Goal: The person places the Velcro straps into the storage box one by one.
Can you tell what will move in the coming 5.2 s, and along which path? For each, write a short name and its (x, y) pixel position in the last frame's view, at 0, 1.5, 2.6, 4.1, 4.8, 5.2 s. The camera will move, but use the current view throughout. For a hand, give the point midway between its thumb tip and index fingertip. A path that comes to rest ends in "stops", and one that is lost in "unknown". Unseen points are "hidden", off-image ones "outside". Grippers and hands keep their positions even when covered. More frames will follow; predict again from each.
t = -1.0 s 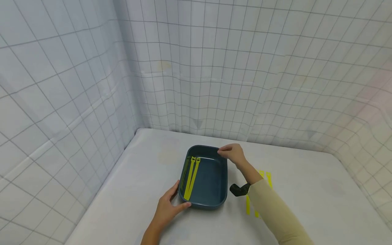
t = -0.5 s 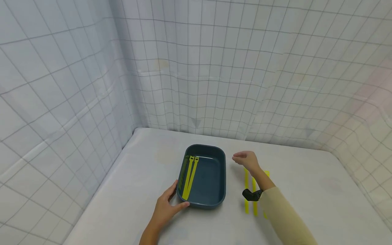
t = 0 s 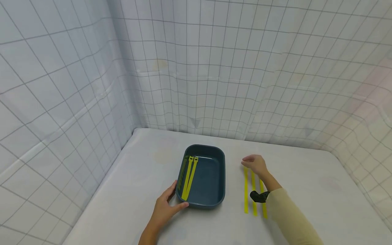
right hand: (236, 161) (242, 164) (240, 168) (246, 163) (249, 163) (250, 162)

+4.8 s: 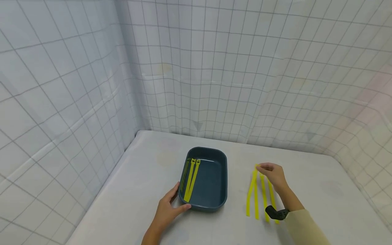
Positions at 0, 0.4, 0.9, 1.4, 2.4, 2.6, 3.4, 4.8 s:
yellow Velcro strap: (251, 191) (251, 190) (253, 190) (256, 190) (264, 178) (260, 173) (222, 173) (200, 182)
right hand: (251, 166) (252, 165) (255, 165) (259, 167) (268, 163) (267, 155) (229, 154) (201, 165)

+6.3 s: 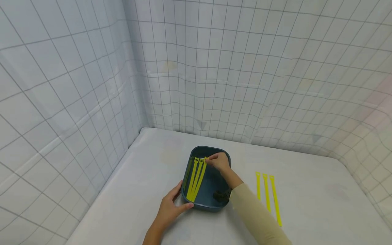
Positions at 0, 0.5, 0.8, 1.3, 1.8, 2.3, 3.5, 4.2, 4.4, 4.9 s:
right hand: (200, 160) (200, 161) (200, 161) (201, 162) (201, 163) (201, 164) (200, 161) (203, 154) (210, 153) (226, 155)

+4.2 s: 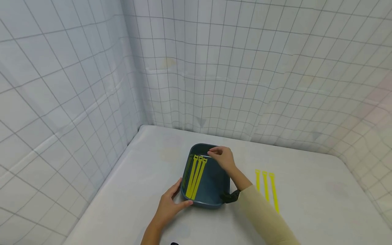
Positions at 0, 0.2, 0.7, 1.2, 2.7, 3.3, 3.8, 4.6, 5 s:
yellow Velcro strap: (258, 189) (258, 189) (258, 189) (258, 189) (258, 189) (258, 189) (258, 189) (257, 197) (256, 197)
right hand: (203, 152) (209, 151) (225, 153) (235, 161) (255, 170) (254, 168) (253, 169) stops

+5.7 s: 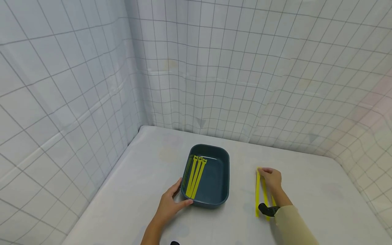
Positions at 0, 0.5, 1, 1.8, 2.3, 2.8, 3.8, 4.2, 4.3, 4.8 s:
yellow Velcro strap: (257, 193) (259, 191) (260, 190) (261, 190) (263, 189) (265, 189) (261, 168) (244, 165) (239, 166) (216, 177)
right hand: (254, 169) (257, 167) (259, 165) (262, 165) (263, 165) (266, 164) (272, 151) (256, 146) (249, 147) (220, 155)

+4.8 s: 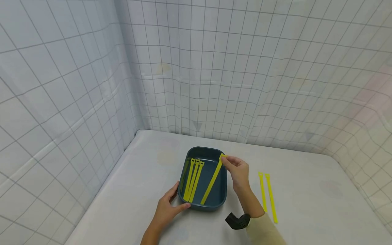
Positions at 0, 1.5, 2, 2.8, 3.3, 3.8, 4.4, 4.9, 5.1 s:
yellow Velcro strap: (213, 180) (203, 180) (201, 180) (201, 182) stops
right hand: (217, 157) (203, 159) (201, 159) (203, 164) (205, 164) (205, 164) (202, 163) (203, 158) (208, 157)

